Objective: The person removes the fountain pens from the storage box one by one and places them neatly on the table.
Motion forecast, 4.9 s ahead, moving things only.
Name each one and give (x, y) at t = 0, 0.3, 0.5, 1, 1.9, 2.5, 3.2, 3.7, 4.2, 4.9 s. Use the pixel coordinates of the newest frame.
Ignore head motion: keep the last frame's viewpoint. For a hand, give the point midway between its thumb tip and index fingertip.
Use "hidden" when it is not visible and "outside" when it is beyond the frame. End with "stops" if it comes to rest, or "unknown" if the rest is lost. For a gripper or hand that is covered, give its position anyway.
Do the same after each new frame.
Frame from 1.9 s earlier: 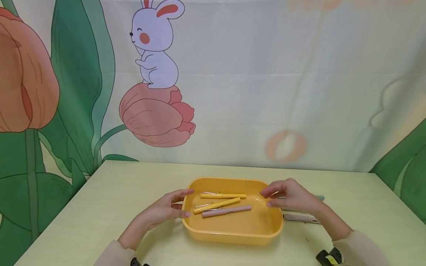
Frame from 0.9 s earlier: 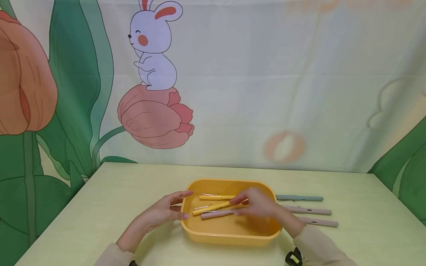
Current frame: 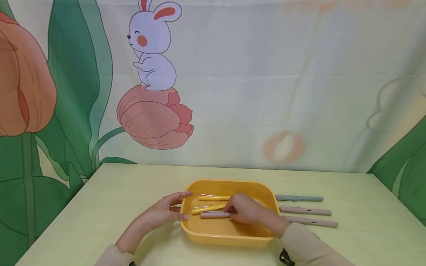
pink fountain pen: (226, 215) (227, 216) (228, 215) (238, 205) (270, 206) (295, 209) (317, 223) (317, 232) stops
right hand: (226, 209) (227, 209) (228, 207) (237, 200) (269, 201) (291, 205) (311, 218) (310, 225) (308, 226) (307, 226)

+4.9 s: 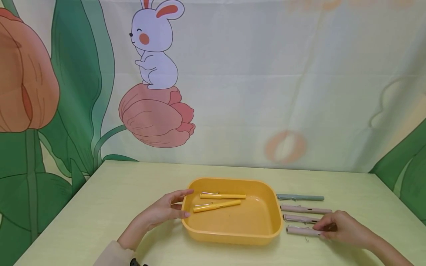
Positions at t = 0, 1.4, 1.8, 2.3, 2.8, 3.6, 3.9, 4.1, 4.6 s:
right hand: (307, 226) (305, 223) (301, 212) (283, 205) (256, 198) (223, 201) (219, 200) (218, 201) (224, 207)

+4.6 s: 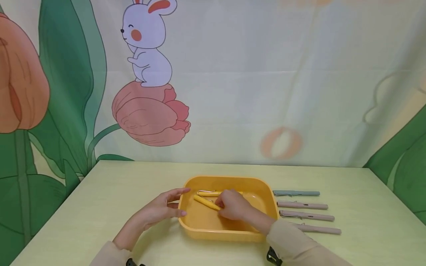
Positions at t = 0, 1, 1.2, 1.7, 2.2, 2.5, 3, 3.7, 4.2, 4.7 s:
yellow fountain pen: (216, 208) (221, 206) (226, 205) (245, 200) (269, 205) (282, 208) (301, 217) (314, 231) (315, 239) (315, 240)
right hand: (220, 205) (226, 198) (230, 198) (248, 196) (271, 201) (282, 204) (301, 212) (312, 225) (312, 232) (311, 232)

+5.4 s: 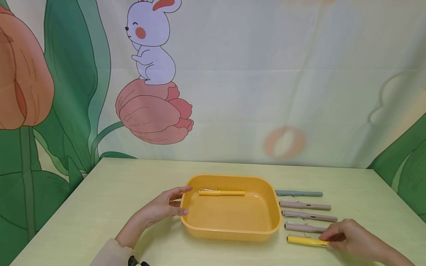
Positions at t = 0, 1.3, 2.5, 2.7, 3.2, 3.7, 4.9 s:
yellow fountain pen: (317, 242) (318, 243) (330, 244) stops
right hand: (314, 235) (315, 236) (286, 202) (273, 198) (247, 193) (230, 190) (230, 197)

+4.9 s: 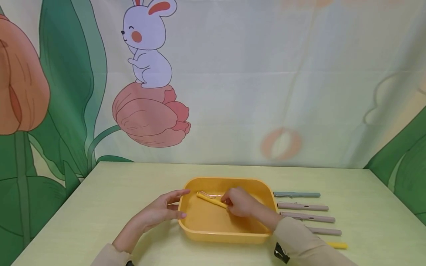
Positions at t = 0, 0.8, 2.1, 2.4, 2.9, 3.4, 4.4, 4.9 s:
yellow fountain pen: (219, 203) (219, 206) (244, 203) (256, 207) (281, 216) (308, 233) (321, 263) (321, 264)
right hand: (228, 200) (222, 203) (249, 197) (258, 202) (282, 210) (308, 226) (319, 253) (318, 253)

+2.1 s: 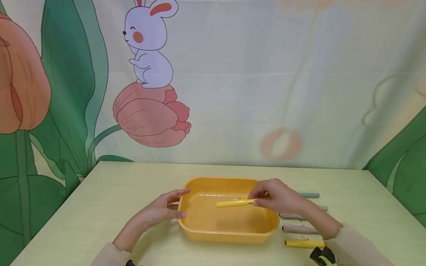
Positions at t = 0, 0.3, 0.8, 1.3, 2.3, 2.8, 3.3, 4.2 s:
yellow fountain pen: (244, 202) (255, 207) (280, 215) (307, 232) (320, 262) (320, 263) (321, 264) (320, 258)
right hand: (249, 197) (258, 201) (282, 210) (308, 225) (318, 252) (317, 252) (318, 254) (317, 250)

